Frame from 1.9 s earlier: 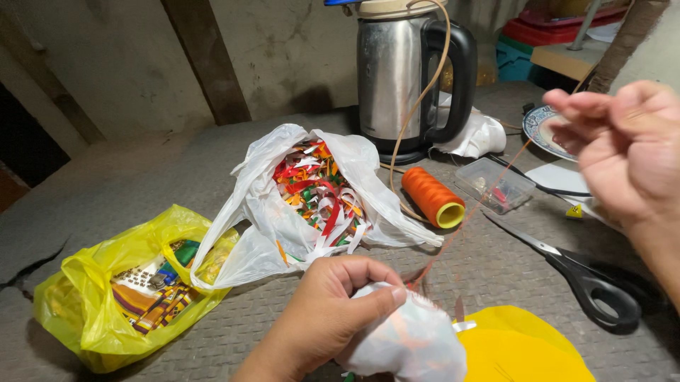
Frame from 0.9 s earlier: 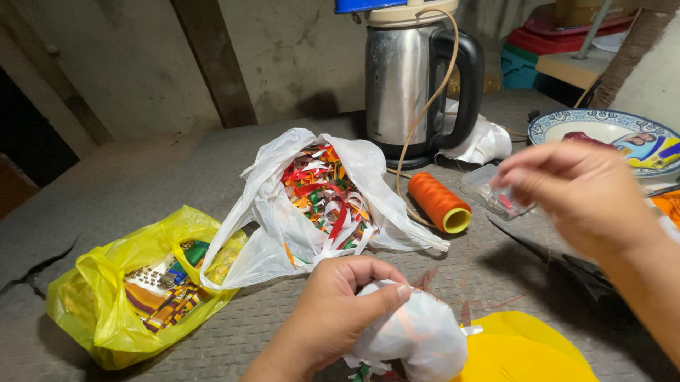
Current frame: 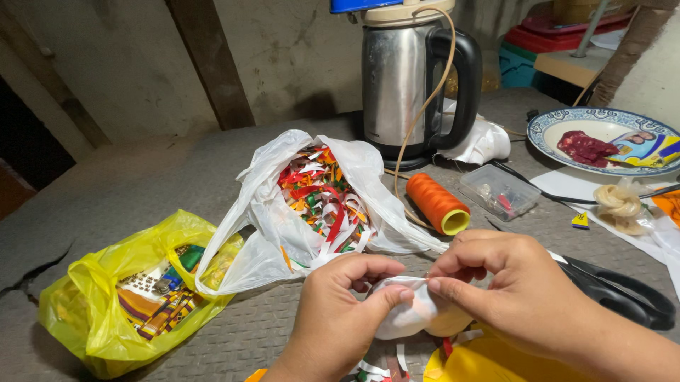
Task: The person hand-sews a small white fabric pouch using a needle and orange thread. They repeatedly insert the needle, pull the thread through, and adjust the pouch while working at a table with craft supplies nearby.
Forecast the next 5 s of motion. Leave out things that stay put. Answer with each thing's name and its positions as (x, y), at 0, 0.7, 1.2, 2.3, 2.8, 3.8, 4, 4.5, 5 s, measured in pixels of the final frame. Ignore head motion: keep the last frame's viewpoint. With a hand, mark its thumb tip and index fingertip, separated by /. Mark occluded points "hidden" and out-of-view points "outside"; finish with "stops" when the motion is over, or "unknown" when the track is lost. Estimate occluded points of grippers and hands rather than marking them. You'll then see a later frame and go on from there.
small white stuffed fabric pouch: (419, 310) (426, 308) (428, 301) (441, 314) (424, 314) (410, 304) stops
sewing needle with orange thread: (427, 277) (427, 278) (428, 275) (420, 285) (415, 278) (392, 259) (395, 263) stops
left hand: (407, 295)/(401, 275) (406, 282)/(405, 278) (411, 290)/(408, 278) (416, 295)/(413, 295) (400, 284)/(403, 287) (384, 272)/(389, 276) stops
right hand: (438, 289)/(437, 286) (440, 290)/(438, 290) (441, 286)/(441, 285) (464, 283)/(439, 277) (466, 289)/(437, 277) (418, 255)/(407, 249) (419, 262)/(406, 255) stops

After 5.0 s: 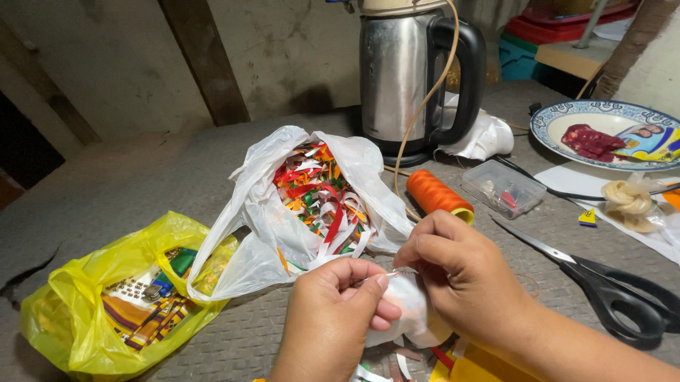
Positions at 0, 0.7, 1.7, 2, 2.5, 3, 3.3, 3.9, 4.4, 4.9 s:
small white stuffed fabric pouch: (410, 309) (410, 312) (397, 322) (388, 328) (414, 364) (410, 371) (409, 360) (416, 343) (410, 341) (405, 329)
sewing needle with orange thread: (392, 272) (392, 279) (384, 289) (382, 292) (520, 134) (647, 101) (583, 112) (402, 288) (427, 293) (582, 130)
left hand: (384, 279)/(389, 280) (385, 281)/(390, 281) (381, 278)/(386, 285) (379, 283)/(385, 290) (398, 317)/(398, 322) (400, 327)/(397, 331) (395, 314)/(394, 318) (392, 301)/(392, 300) (389, 301)/(390, 301) (379, 291)/(380, 292)
right hand: (422, 269)/(403, 262) (416, 272)/(404, 272) (410, 293)/(396, 274) (402, 305)/(389, 293) (528, 129)/(526, 131) (654, 98)/(656, 94) (586, 111)/(592, 107) (425, 281)/(411, 273) (435, 302)/(448, 303) (620, 122)/(613, 146)

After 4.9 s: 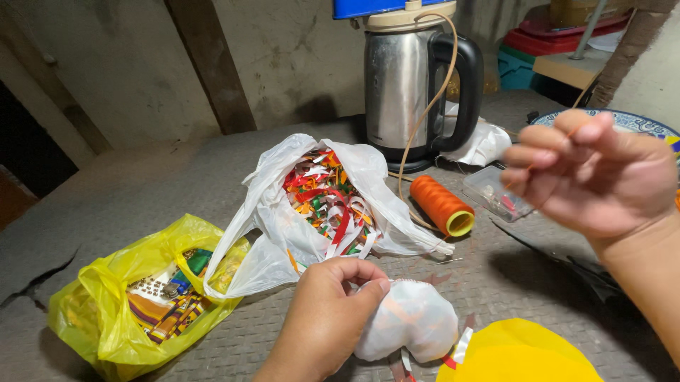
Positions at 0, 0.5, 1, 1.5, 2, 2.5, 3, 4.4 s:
small white stuffed fabric pouch: (409, 320) (359, 342) (369, 344) (379, 345) (414, 310) (420, 308) (415, 309) (428, 304)
sewing needle with orange thread: (571, 134) (663, 122) (618, 124) (673, 144) (420, 268) (409, 273) stops
left hand: (384, 285)/(385, 287) (352, 290)/(354, 289) outside (369, 301)/(370, 299) (393, 276)/(395, 275) (394, 282)/(391, 273) (387, 277)/(391, 275) (397, 279)/(400, 277)
right hand: (604, 125)/(599, 147) (678, 109)/(677, 124) (641, 104)/(637, 126) outside (442, 276)/(439, 277) (424, 285)/(422, 281) (412, 278)/(418, 279) (426, 272)/(414, 259)

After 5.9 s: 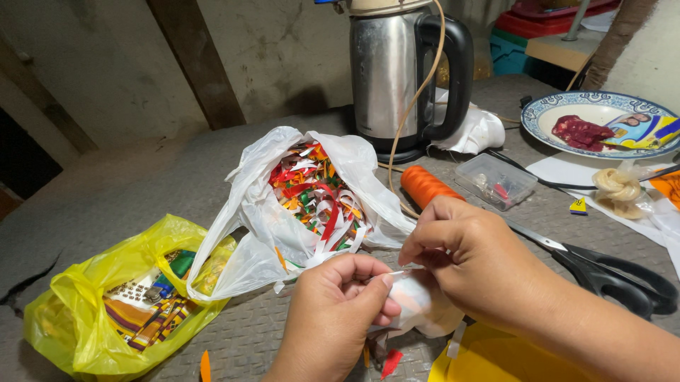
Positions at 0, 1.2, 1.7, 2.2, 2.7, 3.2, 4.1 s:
small white stuffed fabric pouch: (421, 303) (404, 309) (414, 313) (415, 355) (412, 336) (416, 317) (421, 319)
sewing needle with orange thread: (398, 272) (389, 285) (401, 243) (637, 71) (602, 92) (395, 270) (400, 276)
left hand: (389, 278)/(392, 277) (381, 274)/(386, 275) (380, 277)/(384, 280) (388, 308)/(390, 313) (381, 292)/(385, 294) (385, 282)/(390, 282) (387, 285)/(394, 283)
right hand: (421, 265)/(406, 259) (403, 280)/(381, 254) (412, 245)/(406, 240) (643, 83)/(647, 78) (597, 89)/(603, 82) (430, 265)/(401, 258) (422, 272)/(408, 267)

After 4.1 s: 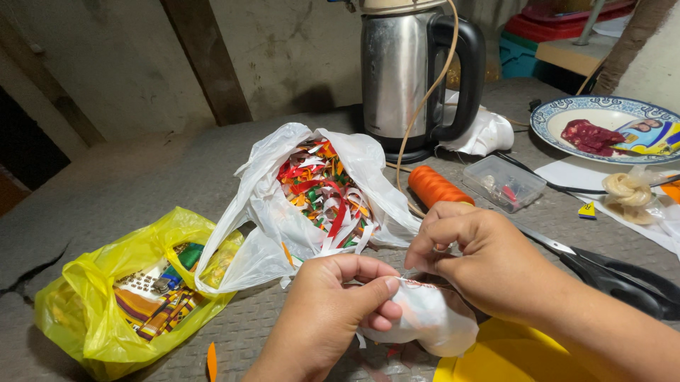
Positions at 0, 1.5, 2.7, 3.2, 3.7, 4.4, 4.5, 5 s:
small white stuffed fabric pouch: (425, 317) (418, 313) (414, 305) (420, 315) (425, 315) stops
sewing needle with orange thread: (405, 274) (440, 195) (431, 239) (410, 279) stops
right hand: (427, 270)/(413, 265) (461, 186)/(453, 187) (441, 238)/(432, 233) (420, 291)/(419, 286) (425, 278)/(416, 272) (439, 268)/(411, 261) (441, 268)/(410, 259) (432, 272)/(414, 269)

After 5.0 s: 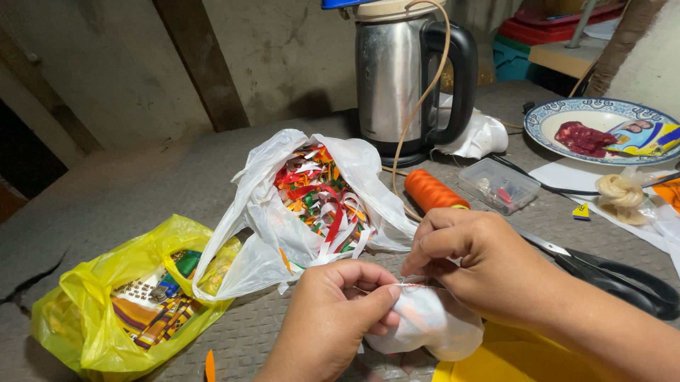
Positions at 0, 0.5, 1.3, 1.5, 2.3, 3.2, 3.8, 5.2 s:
small white stuffed fabric pouch: (425, 322) (428, 325) (429, 326) (413, 337) (405, 353) (417, 336) (421, 338) (407, 307)
sewing needle with orange thread: (404, 280) (404, 285) (403, 299) (396, 302) (586, 95) (411, 287) (406, 286) (499, 207)
left hand: (395, 290)/(398, 289) (397, 291)/(400, 292) (396, 292)/(398, 292) (396, 291)/(400, 293) (399, 318)/(398, 311) (397, 300)/(398, 299) (397, 300)/(396, 297) (367, 278)/(371, 274)
right hand: (429, 278)/(411, 275) (428, 279)/(412, 280) (436, 279)/(404, 261) (414, 315)/(402, 302) (596, 85)/(606, 83) (425, 295)/(418, 290) (409, 301)/(418, 300) (503, 215)/(508, 210)

